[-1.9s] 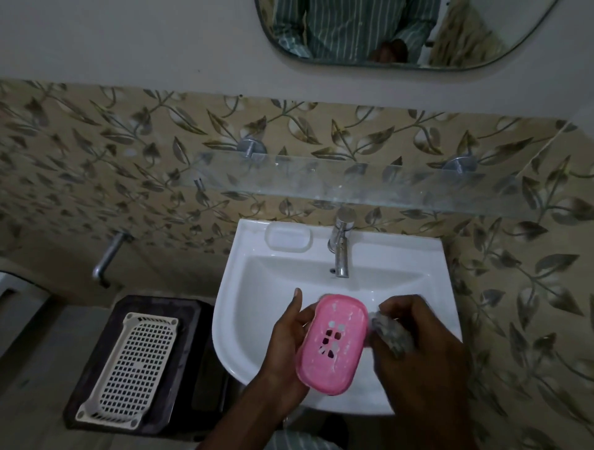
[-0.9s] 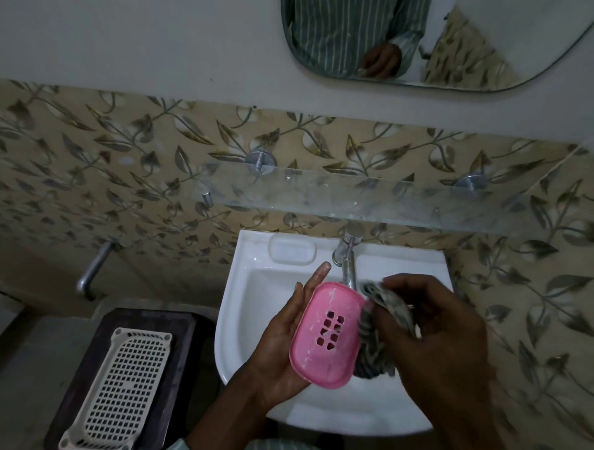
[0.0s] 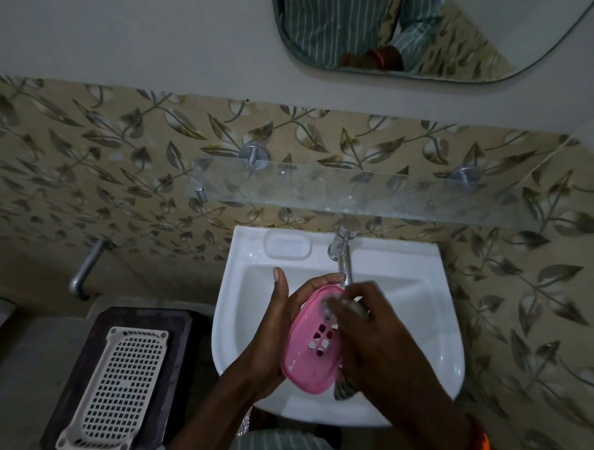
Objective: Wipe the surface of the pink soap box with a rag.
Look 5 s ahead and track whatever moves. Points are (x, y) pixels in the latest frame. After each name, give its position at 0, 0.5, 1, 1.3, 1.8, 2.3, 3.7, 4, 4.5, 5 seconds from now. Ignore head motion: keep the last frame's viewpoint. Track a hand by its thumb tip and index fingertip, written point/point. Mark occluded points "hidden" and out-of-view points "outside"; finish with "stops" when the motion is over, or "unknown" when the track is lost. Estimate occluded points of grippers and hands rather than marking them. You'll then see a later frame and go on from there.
pink soap box base: (316, 341) (312, 348) (314, 344) (316, 347) (311, 358) (310, 365) (315, 362) (321, 357) (332, 370) (325, 363)
grey checked rag: (345, 348) (325, 335) (352, 343) (364, 389) (358, 329) (345, 353) (330, 362) (325, 363) (330, 379) (328, 392)
left hand: (282, 272)/(336, 275) (286, 267)/(343, 282) (287, 274)/(337, 276) (286, 268)/(342, 284) (290, 273)/(345, 290) (293, 276)/(346, 294) (287, 264)/(357, 296) (289, 262)/(356, 293) (296, 264)/(364, 307) (292, 272)/(351, 304)
right hand: (335, 334)/(325, 306) (323, 352)/(313, 317) (340, 315)/(336, 305) (338, 332)/(334, 300) (341, 342)/(328, 316) (335, 381)/(318, 353) (332, 403)/(311, 364) (318, 387)/(297, 360) (328, 413)/(301, 386) outside/(300, 411)

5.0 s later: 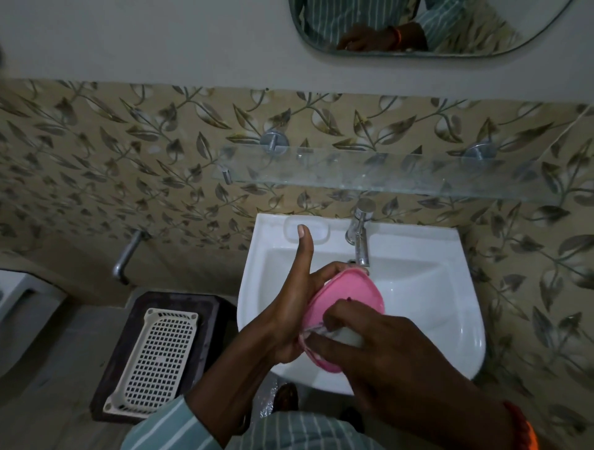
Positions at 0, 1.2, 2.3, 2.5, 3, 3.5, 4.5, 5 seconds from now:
pink soap box base: (338, 314) (331, 317) (328, 293) (334, 298) (323, 275) (330, 265) (335, 290) (335, 245)
grey checked rag: (341, 336) (373, 308) (354, 325) (369, 320) (351, 311) (342, 319) (376, 284) (347, 280)
left hand: (307, 229)/(363, 267) (310, 269)/(336, 263) (314, 241)/(336, 244) (322, 249)/(347, 249) (307, 229)/(332, 229) (314, 220)/(337, 219) (321, 244)/(346, 243) (318, 236)/(346, 253)
right hand: (345, 391)/(315, 348) (351, 307)/(362, 299) (348, 298)/(359, 307) (355, 268)/(367, 270) (334, 305)/(336, 304) (332, 313)/(324, 305) (367, 259)/(364, 256) (337, 337)/(315, 319)

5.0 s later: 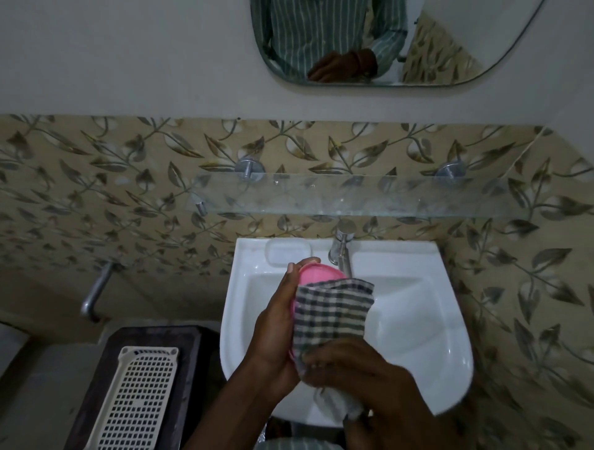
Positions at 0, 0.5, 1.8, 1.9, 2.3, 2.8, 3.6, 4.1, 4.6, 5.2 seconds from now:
pink soap box base: (317, 276) (321, 344) (323, 353) (313, 357) (307, 342) (318, 308) (337, 309) (325, 310) (308, 320) (308, 270)
grey checked rag: (331, 320) (346, 317) (358, 317) (346, 325) (338, 328) (312, 378) (368, 375) (383, 391) (328, 320) (308, 315)
left hand: (299, 269)/(329, 283) (313, 284)/(348, 294) (322, 293)/(348, 287) (317, 286)/(346, 283) (295, 285)/(327, 282) (293, 280)/(321, 280) (308, 265)/(325, 265) (283, 269)/(329, 262) (293, 273)/(338, 272) (271, 267)/(331, 270)
right hand: (326, 385)/(301, 368) (345, 351)/(325, 312) (356, 291)/(362, 286) (327, 317)/(340, 305) (327, 319)/(334, 302) (301, 353)/(306, 338) (343, 352)/(371, 325) (364, 358)/(369, 334) (332, 316)/(315, 281) (318, 314)/(296, 272)

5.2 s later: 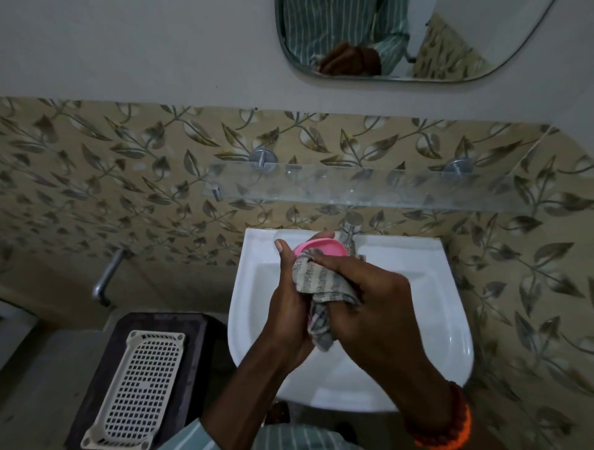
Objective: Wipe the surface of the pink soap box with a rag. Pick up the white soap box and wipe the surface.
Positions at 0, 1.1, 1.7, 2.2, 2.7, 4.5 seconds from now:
pink soap box base: (320, 251) (255, 283) (237, 311) (298, 335) (327, 349) (333, 277)
white soap box lid: (291, 238) (291, 238) (290, 243) (290, 292) (301, 303) (299, 288)
grey checked rag: (321, 289) (321, 313) (304, 275) (333, 317) (327, 297) (294, 302)
left hand: (286, 246)/(342, 252) (233, 243)/(260, 251) (234, 274)/(248, 281) (279, 251)/(306, 275) (306, 279)/(329, 292) (289, 251)/(313, 262)
right hand: (330, 289)/(312, 249) (303, 266)/(311, 291) (308, 249)/(310, 259) (316, 281)/(337, 291) (305, 291)/(333, 294) (282, 301)/(291, 283)

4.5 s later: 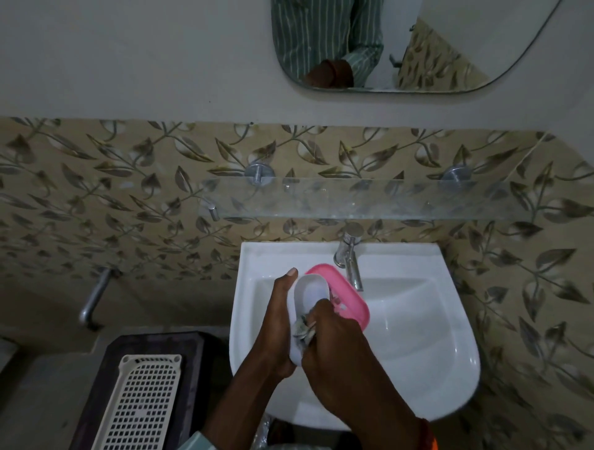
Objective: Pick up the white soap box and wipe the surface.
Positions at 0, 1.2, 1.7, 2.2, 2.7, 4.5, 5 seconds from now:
pink soap box base: (342, 297) (345, 340) (351, 394) (330, 352) (310, 300) (321, 284) (355, 281)
white soap box lid: (307, 311) (305, 360) (300, 385) (312, 306) (331, 300) (352, 355) (370, 332)
grey checked rag: (305, 329) (303, 307) (323, 331) (358, 300) (354, 296) (390, 323) (374, 325)
left hand: (294, 272)/(320, 281) (290, 280)/(315, 293) (304, 285)/(326, 295) (326, 305)/(327, 306) (325, 296)/(324, 292) (340, 293)/(337, 295) (357, 274)/(378, 297)
right hand: (293, 329)/(300, 308) (343, 320)/(310, 302) (317, 329)/(308, 296) (367, 306)/(369, 279) (357, 294)/(363, 276) (405, 306)/(402, 289) unknown

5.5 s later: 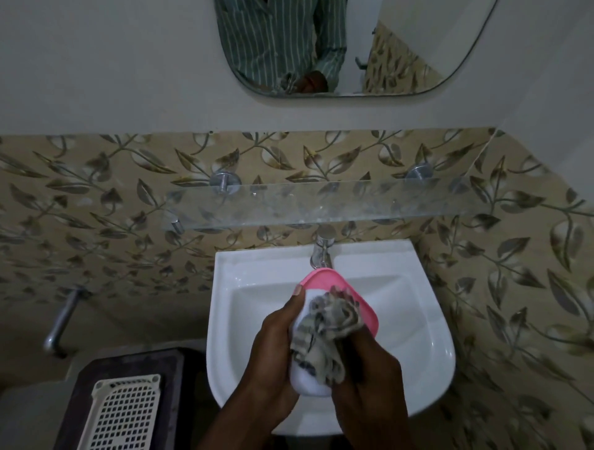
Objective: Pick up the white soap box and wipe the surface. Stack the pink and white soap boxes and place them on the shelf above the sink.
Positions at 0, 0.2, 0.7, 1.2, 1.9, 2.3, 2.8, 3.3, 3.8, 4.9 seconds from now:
pink soap box base: (341, 299) (336, 296) (317, 296) (309, 287) (287, 326) (285, 334) (300, 324) (333, 212) (336, 204) (349, 218)
white soap box lid: (311, 343) (301, 295) (298, 322) (304, 328) (309, 317) (309, 321) (300, 293) (336, 188) (334, 182) (346, 195)
grey checked rag: (325, 334) (293, 345) (369, 379) (330, 361) (339, 345) (335, 348) (350, 345) (394, 250) (381, 218) (276, 318)
left hand: (304, 294)/(337, 311) (290, 284)/(322, 296) (271, 277)/(298, 287) (268, 282)/(302, 292) (276, 301)/(279, 279) (277, 300)/(285, 286) (278, 277)/(273, 269) (313, 180)/(305, 186) (316, 174)/(303, 184) (225, 334)/(231, 324)
right hand: (324, 352)/(322, 307) (290, 331)/(275, 300) (366, 334)/(351, 318) (289, 376)/(321, 306) (304, 358)/(331, 293) (304, 363)/(325, 296) (306, 366)/(335, 288) (355, 201)/(356, 198) (350, 175)/(361, 182) (295, 256)/(263, 257)

